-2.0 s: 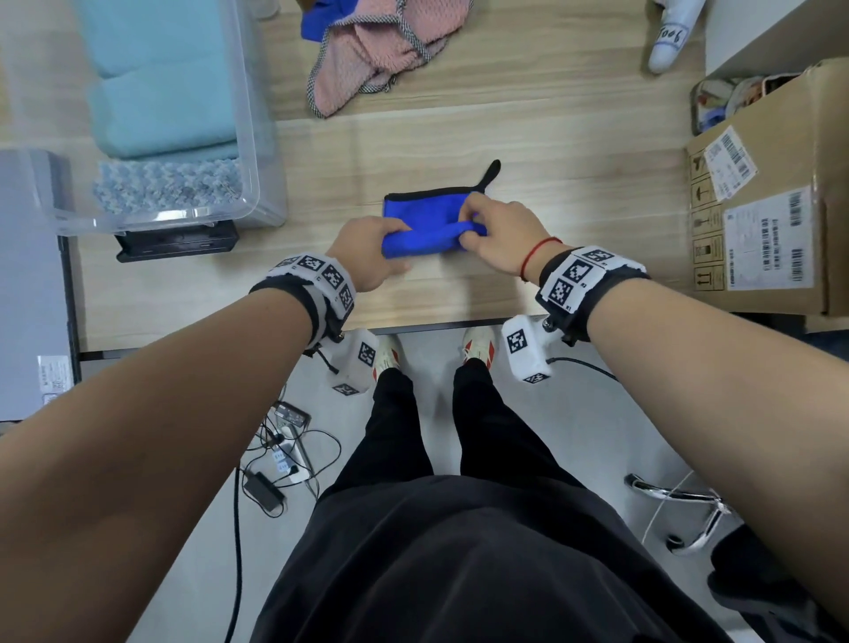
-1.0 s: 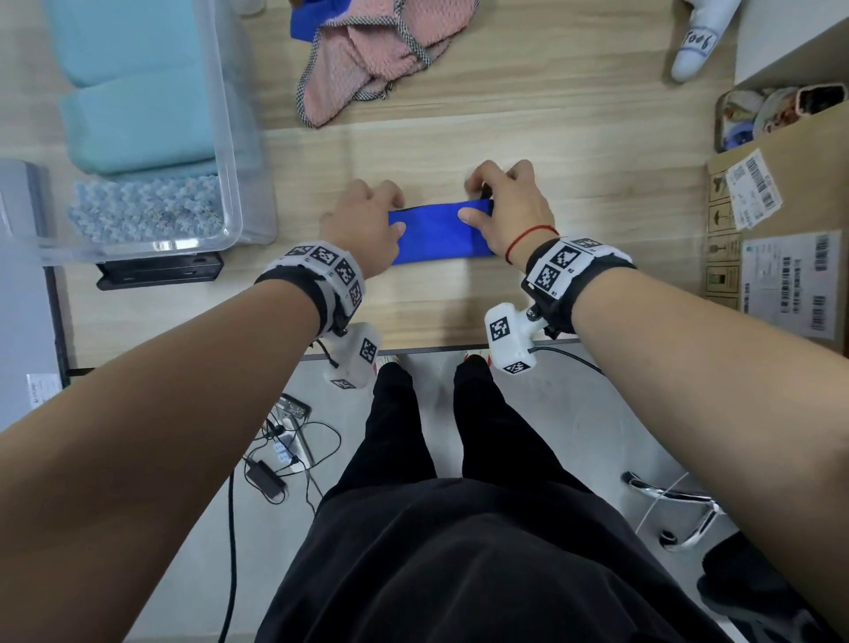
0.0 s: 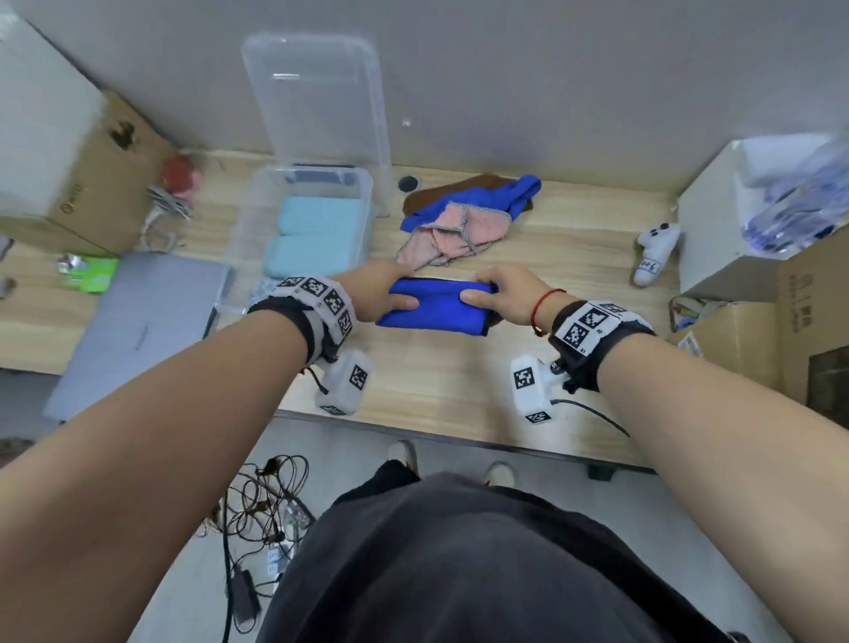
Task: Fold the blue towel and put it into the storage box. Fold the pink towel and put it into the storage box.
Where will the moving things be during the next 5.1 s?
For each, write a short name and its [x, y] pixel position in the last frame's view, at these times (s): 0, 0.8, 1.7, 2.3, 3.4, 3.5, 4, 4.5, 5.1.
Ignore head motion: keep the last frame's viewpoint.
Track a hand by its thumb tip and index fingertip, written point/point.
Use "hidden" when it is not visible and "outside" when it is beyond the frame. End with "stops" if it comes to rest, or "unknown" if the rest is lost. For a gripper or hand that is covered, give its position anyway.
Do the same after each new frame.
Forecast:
blue towel with black trim: [436, 306] [261, 286] [278, 293] [280, 295] [316, 278] stops
pink towel with checkered trim: [452, 233] [452, 233] [452, 233] [452, 233] [463, 227] [465, 229] [482, 230] [472, 226] [454, 280]
left hand: [415, 301]/[412, 281] [250, 288]/[260, 277] [256, 291]/[275, 290] [256, 298]/[281, 296] [438, 232]/[440, 196] [444, 231]/[438, 197] [483, 214]/[466, 218] [436, 232]/[416, 225] [436, 245]/[412, 249]
right hand: [464, 298]/[480, 307] [306, 289]/[314, 279] [319, 301]/[313, 298] [318, 300]/[311, 306] [503, 267]/[496, 262] [510, 267]/[503, 262] [484, 241]/[492, 192] [486, 188]/[495, 187] [469, 245]/[493, 261]

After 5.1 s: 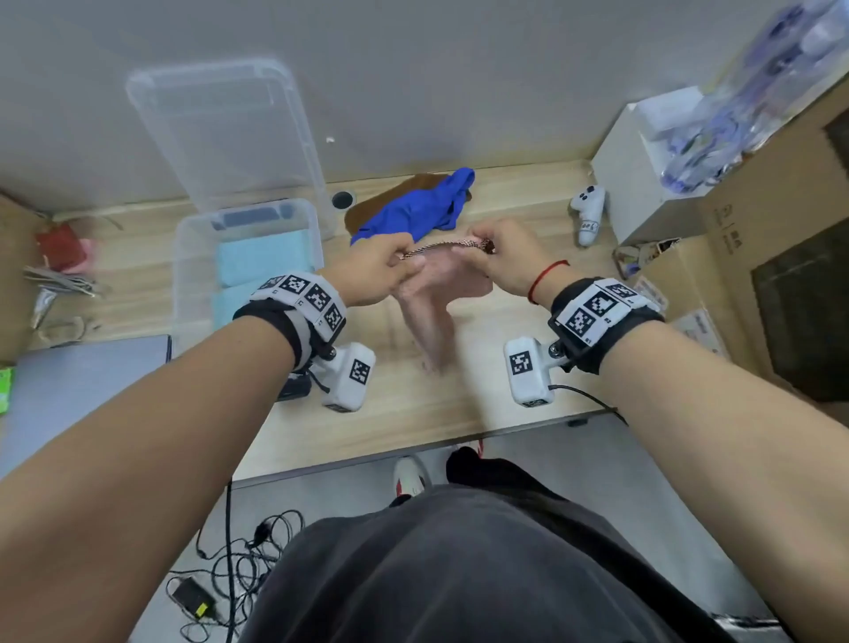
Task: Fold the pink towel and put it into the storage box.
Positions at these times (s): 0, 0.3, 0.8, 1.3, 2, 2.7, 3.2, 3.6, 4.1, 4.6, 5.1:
pink towel with checkered trim: [439, 288] [449, 300] [452, 240] [469, 314] [469, 335] [471, 335] [467, 333] [437, 334] [425, 329] [446, 334] [450, 327]
left hand: [423, 258]/[401, 268] [425, 316]/[376, 304] [405, 229]/[397, 232] [426, 333]/[412, 346] [420, 310]/[417, 317] [467, 350]/[476, 335] [456, 359]/[466, 338] [432, 381]/[420, 348] [436, 363]/[403, 343] [416, 337]/[419, 329] [443, 377]/[442, 347]
right hand: [456, 250]/[483, 260] [489, 243]/[489, 243] [527, 194]/[524, 210] [523, 317]/[534, 333] [515, 306]/[518, 310] [513, 333]/[542, 316] [497, 328]/[517, 316] [442, 322]/[447, 321] [410, 328]/[417, 332] [462, 350]/[465, 336] [472, 347]/[470, 341]

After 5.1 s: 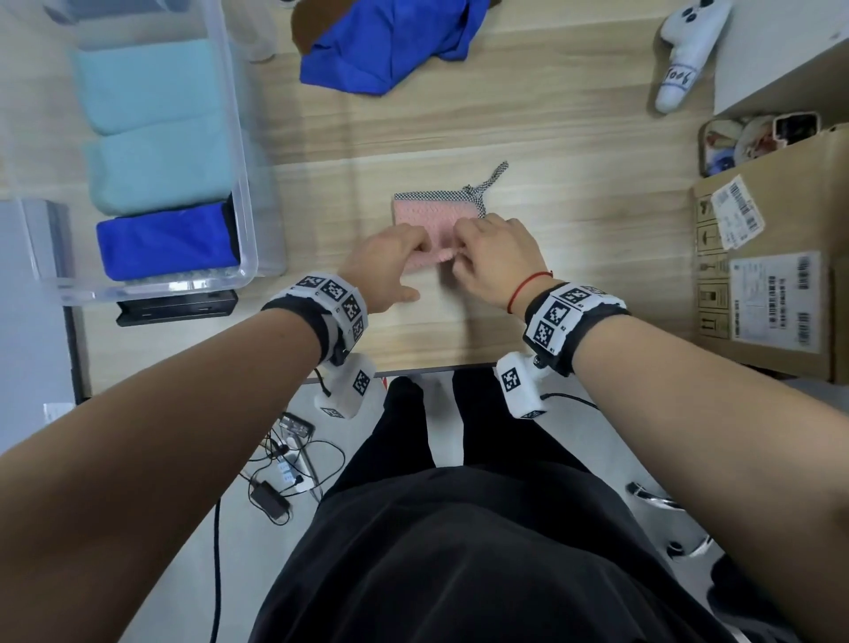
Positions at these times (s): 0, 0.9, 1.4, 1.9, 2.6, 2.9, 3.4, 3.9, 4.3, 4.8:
pink towel with checkered trim: [436, 227] [440, 217] [448, 224] [408, 174] [119, 219] [158, 248] [149, 247] [147, 250] [166, 246] [166, 246]
left hand: [420, 295]/[423, 253] [414, 197]/[399, 209] [432, 225]/[416, 207] [374, 154]/[368, 170] [75, 192]/[83, 205] [120, 233]/[107, 242] [125, 262]/[120, 252] [104, 256]/[119, 249] [136, 29]/[139, 21] [413, 104]/[417, 64]
right hand: [463, 259]/[462, 249] [469, 204]/[478, 201] [478, 216]/[482, 198] [438, 162]/[440, 153] [167, 196]/[180, 191] [202, 212]/[193, 213] [180, 248]/[180, 248] [183, 235]/[173, 247] outside [485, 106]/[472, 101]

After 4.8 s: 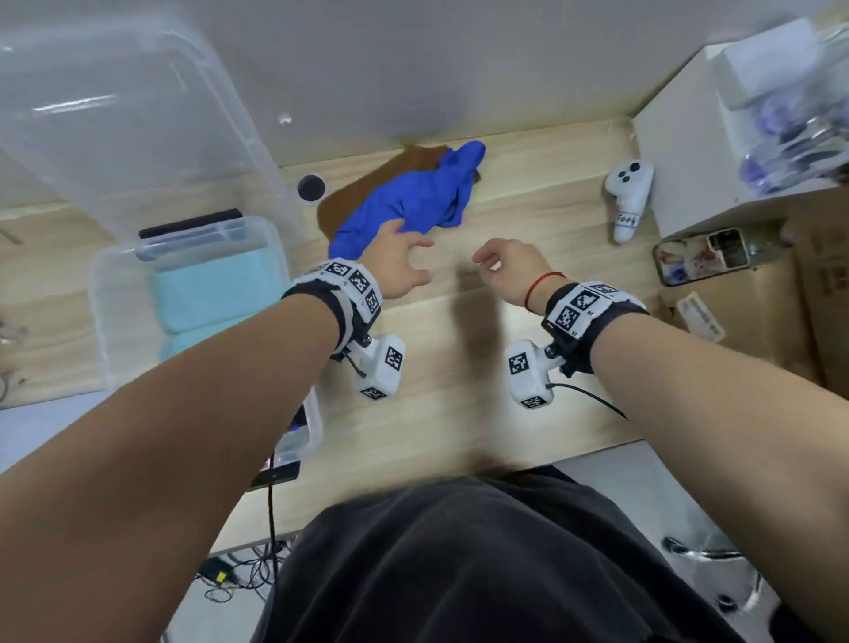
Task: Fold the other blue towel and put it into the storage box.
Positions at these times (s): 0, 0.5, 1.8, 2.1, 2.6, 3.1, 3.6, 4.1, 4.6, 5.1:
plain blue towel: [409, 202] [434, 193] [435, 385] [438, 353] [459, 295] [494, 269] [477, 397] [466, 378] [469, 361] [475, 363]
left hand: [432, 275]/[428, 242] [460, 238]/[453, 225] [361, 318]/[374, 298] [296, 282]/[317, 287] [282, 229]/[265, 297] [343, 256]/[346, 274] [394, 369]/[385, 389] [382, 344]/[379, 355] [394, 317]/[389, 336] [400, 352]/[393, 371]
right hand: [488, 269]/[475, 263] [482, 244]/[479, 209] [501, 363]/[526, 377] [527, 360]/[569, 355] [608, 231]/[615, 243] [642, 247]/[633, 253] [559, 378]/[558, 379] [536, 336]/[538, 341] [537, 313]/[541, 314] [543, 350]/[546, 351]

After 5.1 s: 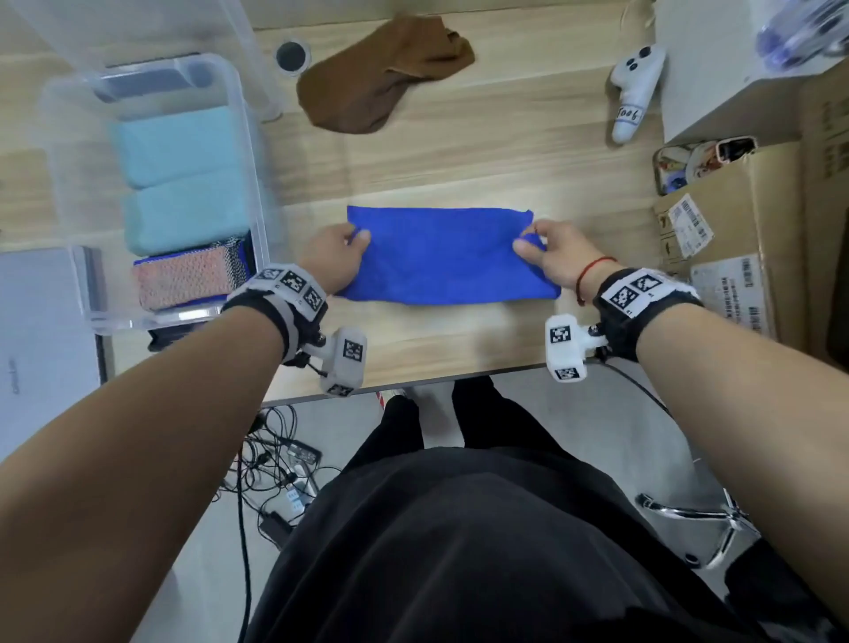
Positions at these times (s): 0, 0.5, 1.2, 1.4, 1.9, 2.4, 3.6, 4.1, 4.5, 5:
plain blue towel: [442, 255] [441, 264] [440, 104] [435, 208] [430, 249] [430, 244] [465, 251] [427, 251] [416, 252] [418, 255]
left hand: [363, 231]/[356, 253] [339, 204]/[338, 224] [297, 70]/[313, 109] [330, 192]/[333, 219] [326, 233]/[329, 245] [328, 215]/[333, 231] [472, 302]/[460, 246] [406, 291]/[395, 273] [414, 303]/[394, 275] [386, 288]/[377, 296]
right hand: [514, 244]/[518, 248] [518, 206]/[523, 209] [580, 64]/[590, 76] [541, 199]/[547, 206] [509, 213]/[512, 220] [503, 182]/[503, 186] [538, 237]/[536, 226] [455, 228]/[459, 220] [400, 249]/[408, 205] [433, 284]/[436, 246]

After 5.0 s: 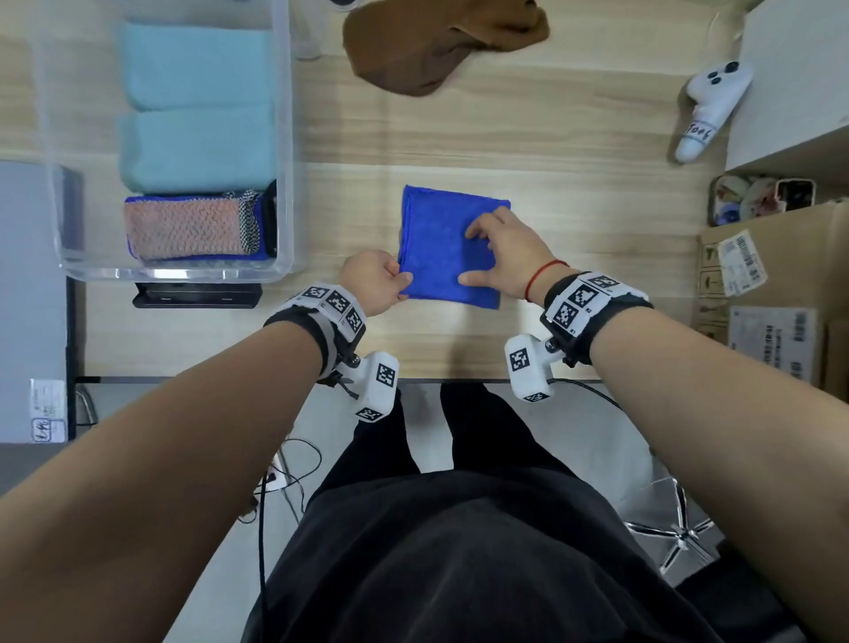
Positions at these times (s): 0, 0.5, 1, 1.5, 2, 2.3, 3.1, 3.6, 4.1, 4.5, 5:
plain blue towel: [451, 245] [451, 246] [450, 258] [454, 260] [453, 248] [459, 247] [454, 248] [462, 249] [481, 245] [369, 132] [181, 113]
left hand: [409, 275]/[399, 282] [424, 295]/[425, 281] [421, 319]/[421, 286] [419, 279]/[420, 273] [427, 248]/[416, 259] [422, 240]/[408, 257] [408, 235]/[389, 258] [440, 257]/[423, 224] [456, 237]/[438, 243] [315, 96]/[306, 118] [117, 89]/[124, 79]
right hand: [462, 279]/[471, 238] [471, 312]/[472, 284] [477, 303]/[479, 292] [477, 317]/[470, 282] [486, 284]/[485, 263] [491, 246]/[502, 258] [479, 213]/[514, 240] [494, 222]/[505, 224] [521, 230]/[511, 216] [433, 132]/[434, 120] [236, 96]/[244, 83]

